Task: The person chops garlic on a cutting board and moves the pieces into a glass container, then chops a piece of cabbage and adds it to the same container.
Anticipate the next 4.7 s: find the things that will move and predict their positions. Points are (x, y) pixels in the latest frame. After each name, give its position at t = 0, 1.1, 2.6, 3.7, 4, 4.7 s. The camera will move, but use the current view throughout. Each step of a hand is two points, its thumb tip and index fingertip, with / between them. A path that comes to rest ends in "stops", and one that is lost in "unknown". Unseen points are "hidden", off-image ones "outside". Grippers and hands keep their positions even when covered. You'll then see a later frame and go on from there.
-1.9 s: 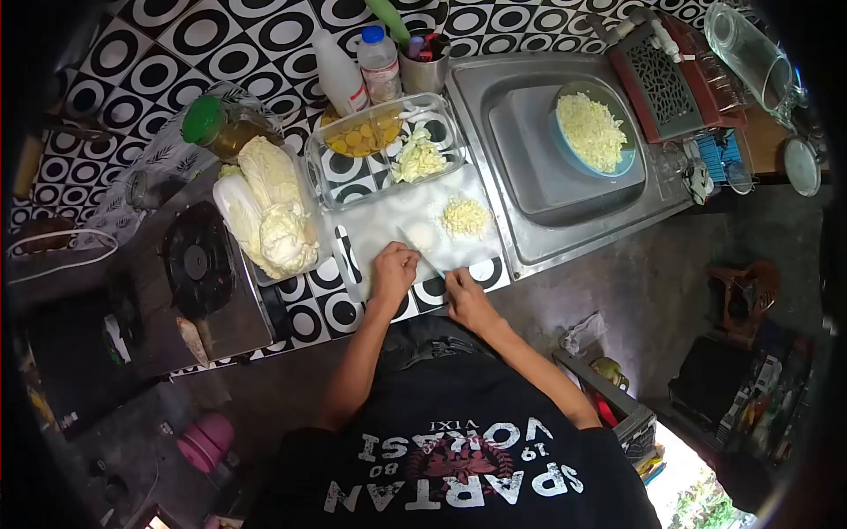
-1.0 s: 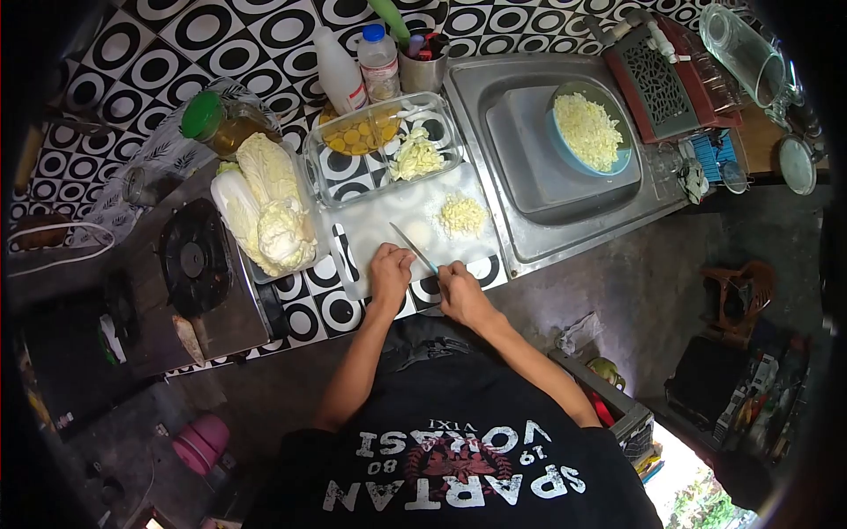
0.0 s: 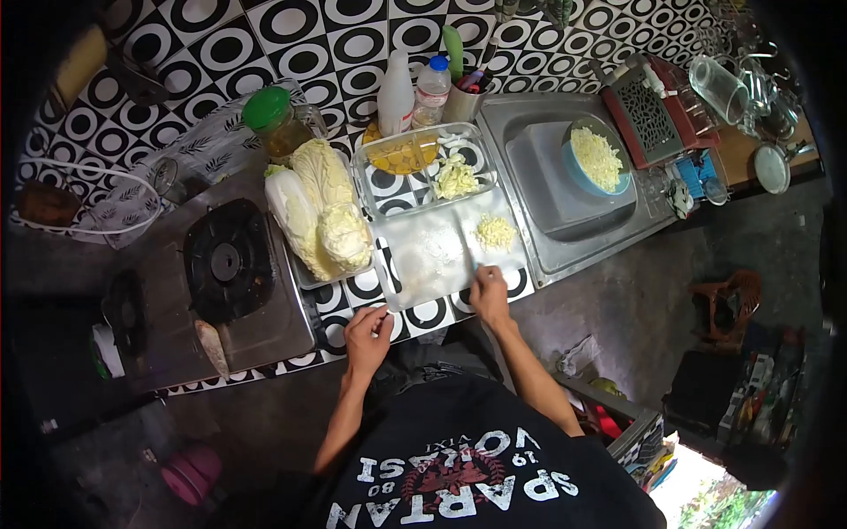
kitchen knife with light blue handle: (467, 247) (525, 243) (518, 236) (512, 241) (516, 238) (508, 254)
left hand: (391, 317)/(387, 306) (370, 336)/(365, 327) (482, 291)/(476, 282) (414, 296)/(412, 286) (427, 302)/(424, 291) (520, 262)/(523, 242)
right hand: (477, 280)/(477, 266) (523, 271)/(529, 255) (529, 268)/(526, 252) (513, 273)/(516, 256) (518, 270)/(520, 256) (530, 282)/(529, 270)

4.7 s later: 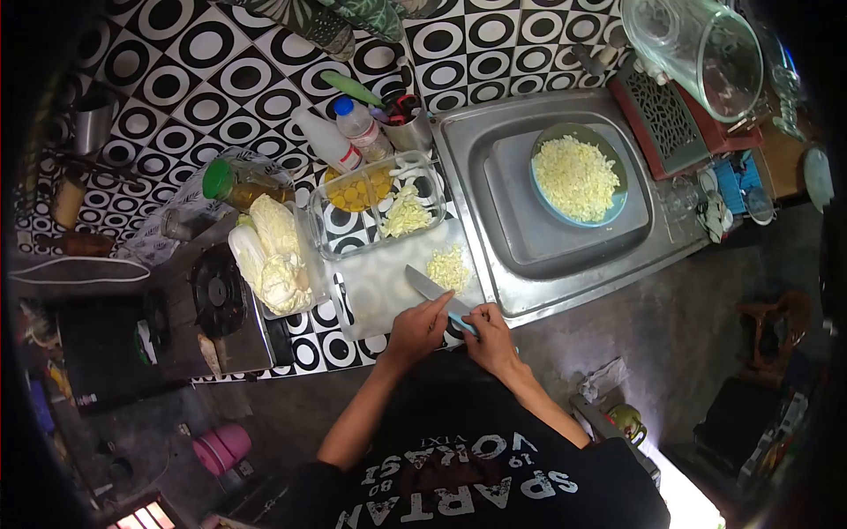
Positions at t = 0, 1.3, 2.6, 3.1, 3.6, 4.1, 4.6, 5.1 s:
kitchen knife with light blue handle: (442, 300) (471, 278) (420, 312) (418, 307) (404, 287) (407, 293) (411, 304) (405, 297)
pale cabbage strip: hidden (369, 206) (387, 303) (395, 294) stops
left hand: (444, 314)/(450, 292) (382, 215)/(384, 213) (379, 315)/(377, 306) (394, 299)/(397, 294) stops
right hand: (467, 332)/(466, 320) (491, 302)/(493, 293) (434, 346)/(440, 336) (440, 344)/(442, 330) (431, 323)/(428, 300) (430, 336)/(426, 307) stops

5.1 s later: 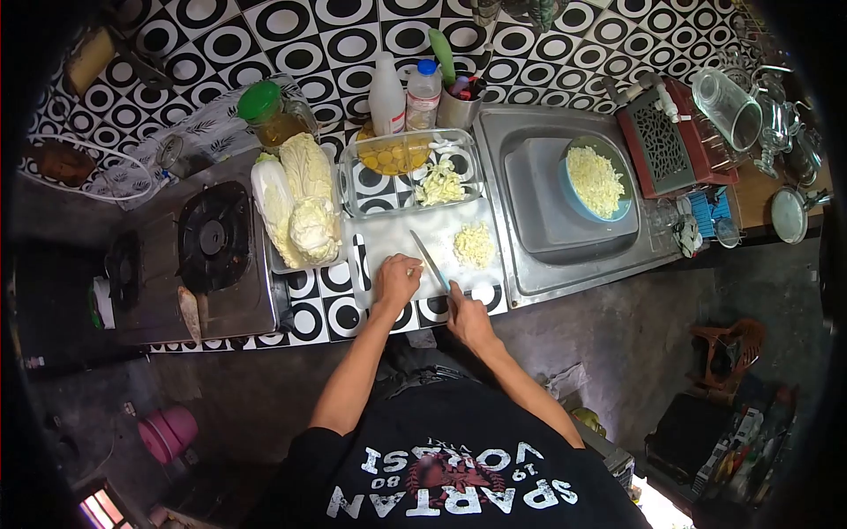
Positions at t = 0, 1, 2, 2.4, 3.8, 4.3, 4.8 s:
kitchen knife with light blue handle: (433, 264) (424, 260) (429, 274) (427, 278) (411, 264) stops
pale cabbage strip: (423, 263) (422, 265) (412, 275) (409, 276) stops
left hand: (417, 270)/(418, 265) (418, 272)/(419, 271) (403, 282)/(403, 277) stops
right hand: (453, 310)/(454, 282) (442, 299)/(442, 276) (443, 324)/(452, 309) (442, 331)/(452, 314) (434, 310)/(440, 294) stops

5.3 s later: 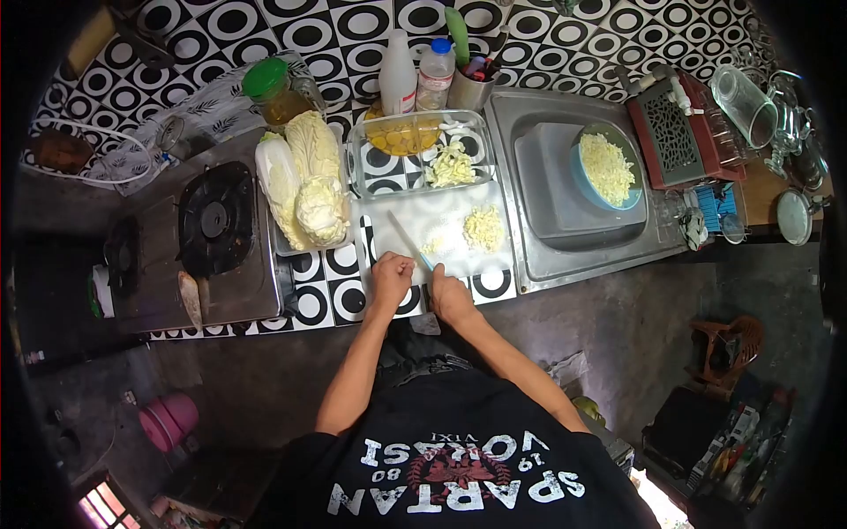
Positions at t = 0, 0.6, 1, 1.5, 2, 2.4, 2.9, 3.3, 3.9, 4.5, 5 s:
kitchen knife with light blue handle: (414, 247) (414, 252) (411, 252) (410, 256) (412, 259) (412, 265) (471, 251) (476, 251) (515, 243) (515, 221) (499, 231)
left hand: (412, 264)/(412, 260) (409, 267)/(411, 263) (409, 266)/(410, 261) (384, 281)/(383, 269) (371, 263)/(369, 253) (346, 309)/(347, 304) (331, 320)/(331, 313) (456, 268)/(455, 253) (436, 175)/(430, 165) (426, 175)/(425, 172) (441, 193)/(435, 186)
right hand: (436, 292)/(442, 276) (435, 299)/(441, 284) (431, 299)/(438, 283) (429, 304)/(438, 288) (425, 310)/(434, 298) (426, 317)/(435, 303) (477, 288)/(487, 286) (511, 269)/(515, 279) (549, 261)/(547, 266) (550, 237)/(543, 237) (536, 248)/(533, 246)

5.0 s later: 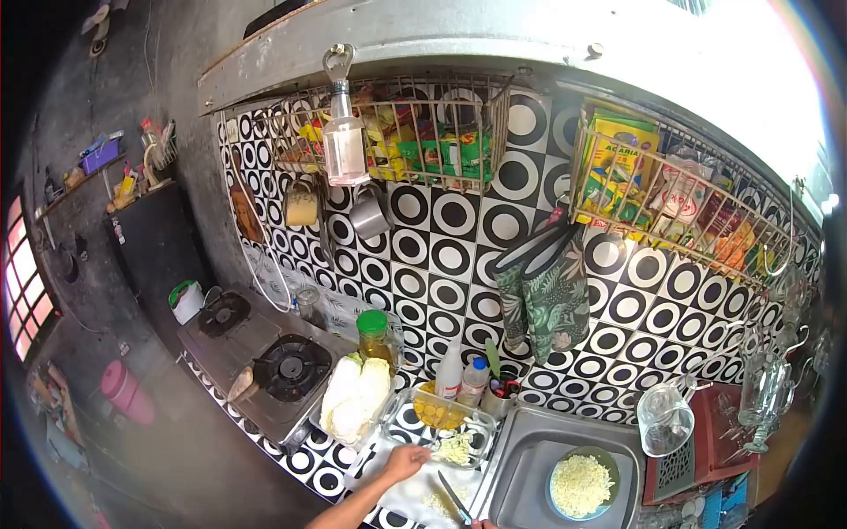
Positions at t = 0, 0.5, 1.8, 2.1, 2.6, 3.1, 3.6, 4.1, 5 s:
kitchen knife with light blue handle: (457, 501) (431, 503) (413, 510) (411, 512) (411, 509) (409, 497) (408, 501) (407, 506) (407, 498)
small pale cabbage piece: (434, 454) (404, 487) (398, 495) stops
left hand: (429, 457)/(430, 451) (404, 492)/(405, 483) (395, 504)/(399, 489) (396, 504)/(401, 496) stops
right hand: (477, 524)/(479, 524) (450, 527)/outside outside outside outside (406, 518)/(412, 527) (403, 523)/outside (397, 528)/outside (399, 521)/outside

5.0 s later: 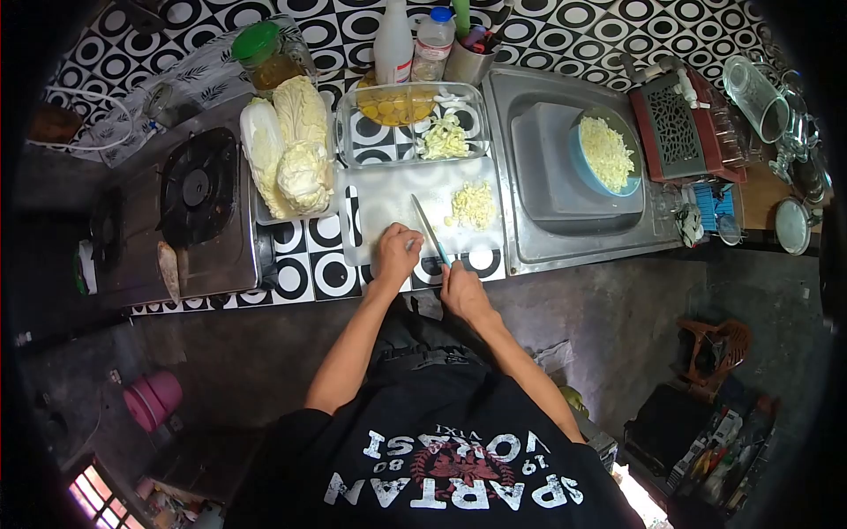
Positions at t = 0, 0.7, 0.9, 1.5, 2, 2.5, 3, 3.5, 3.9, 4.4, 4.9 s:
left hand: (419, 241)/(420, 237) (420, 238)/(418, 235) (418, 239)/(417, 237) (419, 237)/(418, 235) (419, 237)/(418, 234) (410, 234)/(413, 230) (408, 232)/(406, 233) (403, 229)/(403, 222) (384, 253)/(377, 232) (423, 262)/(402, 216) (397, 235)/(382, 215)

